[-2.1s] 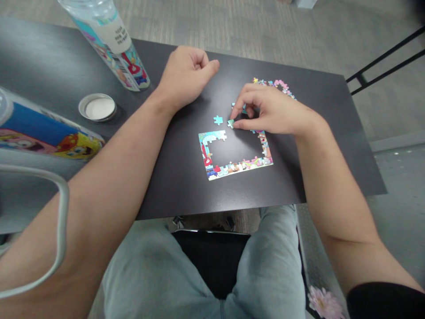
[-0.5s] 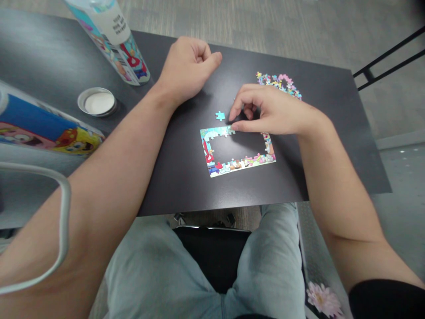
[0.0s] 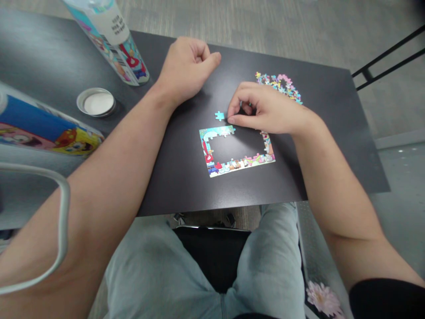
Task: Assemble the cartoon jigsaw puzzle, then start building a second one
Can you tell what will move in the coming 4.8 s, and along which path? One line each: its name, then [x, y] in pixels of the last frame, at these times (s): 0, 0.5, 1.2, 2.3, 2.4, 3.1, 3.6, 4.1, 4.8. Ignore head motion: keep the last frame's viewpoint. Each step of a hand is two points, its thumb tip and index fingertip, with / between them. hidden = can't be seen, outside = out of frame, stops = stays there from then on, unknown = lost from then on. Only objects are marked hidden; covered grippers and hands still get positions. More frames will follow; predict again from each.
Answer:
turquoise puzzle edge piece: [235, 101] [236, 102] [236, 102] [238, 128] [237, 129] [236, 131] [236, 127] stops
turquoise puzzle edge piece: hidden hidden hidden hidden hidden hidden hidden [246, 104] [244, 113]
right hand: [224, 130]/[234, 123] [232, 113]/[243, 107] [230, 115]/[239, 105] [233, 143]/[239, 129] [231, 142]/[238, 130] [231, 135]/[240, 129] [233, 128]/[244, 119] [242, 118]/[250, 105] [238, 120]/[241, 117]

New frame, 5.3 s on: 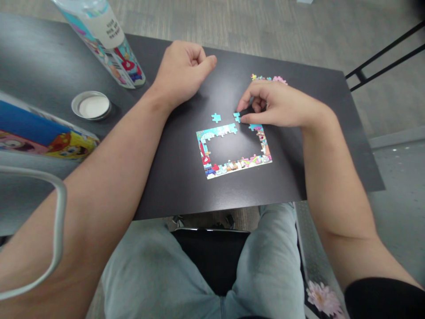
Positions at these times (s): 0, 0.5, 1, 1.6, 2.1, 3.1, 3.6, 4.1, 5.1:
turquoise puzzle edge piece: [237, 117] [240, 126] [248, 128] stops
turquoise puzzle edge piece: [216, 117] [216, 117] [216, 117] [216, 117] [216, 117] [216, 115] [222, 115] [240, 122] [240, 127]
right hand: [233, 131]/[238, 118] [238, 141]/[243, 126] [248, 140]/[249, 127] [244, 132]/[250, 124] [243, 134]/[250, 126] [213, 126]/[215, 119] [213, 129]/[224, 114] [232, 130]/[240, 120] [233, 135]/[235, 115]

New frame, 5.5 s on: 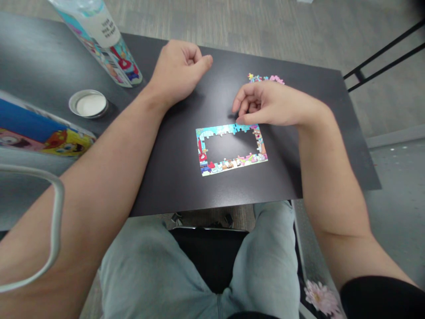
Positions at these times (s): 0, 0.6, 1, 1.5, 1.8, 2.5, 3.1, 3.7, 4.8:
left hand: [212, 62]/[194, 76] [214, 61]/[195, 76] [211, 62]/[195, 75] [213, 61]/[195, 75] [215, 62]/[195, 75] [216, 62]/[196, 76] [206, 72]/[194, 83] [203, 69]/[189, 85] [221, 73]/[212, 76]
right hand: [233, 135]/[236, 117] [229, 134]/[236, 118] [233, 135]/[240, 118] [234, 135]/[242, 118] [233, 136]/[242, 119] [217, 123]/[235, 114] [287, 63]/[282, 76] [273, 83]/[264, 76] [250, 112]/[248, 107]

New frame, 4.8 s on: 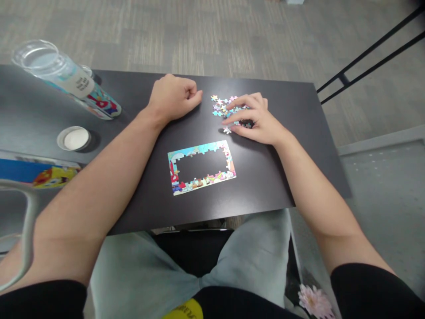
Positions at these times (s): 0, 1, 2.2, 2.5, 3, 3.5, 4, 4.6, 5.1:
white and pink puzzle piece: [227, 130] [229, 134] [225, 160] stops
left hand: [197, 96]/[187, 101] [200, 92]/[191, 98] [203, 93]/[192, 93] [204, 93]/[192, 93] [201, 92]/[192, 93] [199, 93]/[192, 100] [201, 93]/[192, 102] [201, 92]/[194, 101] [202, 92]/[195, 100]
right hand: [225, 131]/[223, 126] [222, 140]/[233, 132] [221, 165]/[219, 154] [221, 165]/[220, 154] [222, 169]/[223, 154] [254, 93]/[258, 93] [248, 129]/[254, 122] [246, 133]/[255, 130] [247, 139]/[255, 133]

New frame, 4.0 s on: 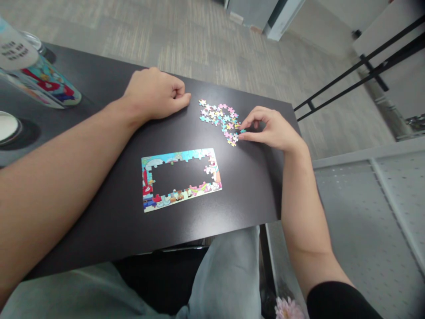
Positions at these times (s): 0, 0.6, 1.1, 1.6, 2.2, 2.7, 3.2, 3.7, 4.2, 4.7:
white patterned puzzle piece: [242, 134] [238, 139] [240, 141] [240, 142] [227, 160] [213, 177] stops
left hand: [189, 96]/[178, 105] [189, 96]/[180, 104] [191, 95]/[182, 103] [191, 95]/[185, 103] [188, 94]/[179, 97] [192, 96]/[178, 94] [191, 95]/[178, 94] [190, 95]/[178, 93] [188, 94]/[179, 100] [191, 96]/[181, 104]
right hand: [236, 139]/[242, 132] [234, 143]/[243, 140] [234, 149]/[242, 144] [236, 148]/[242, 145] [220, 162]/[217, 157] [210, 180]/[211, 180] [210, 183]/[212, 181] [209, 184]/[214, 178] [226, 116]/[238, 117] [201, 187]/[194, 147]

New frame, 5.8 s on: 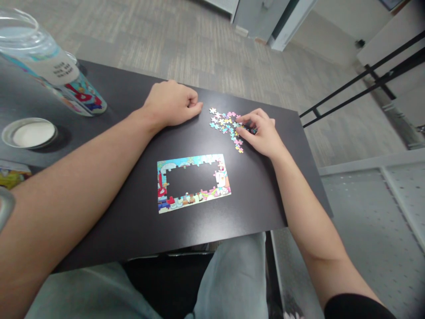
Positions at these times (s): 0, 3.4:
left hand: [204, 107]/[192, 114] [249, 129]/[238, 137]
right hand: [237, 130]/[235, 124] [244, 124]/[246, 123]

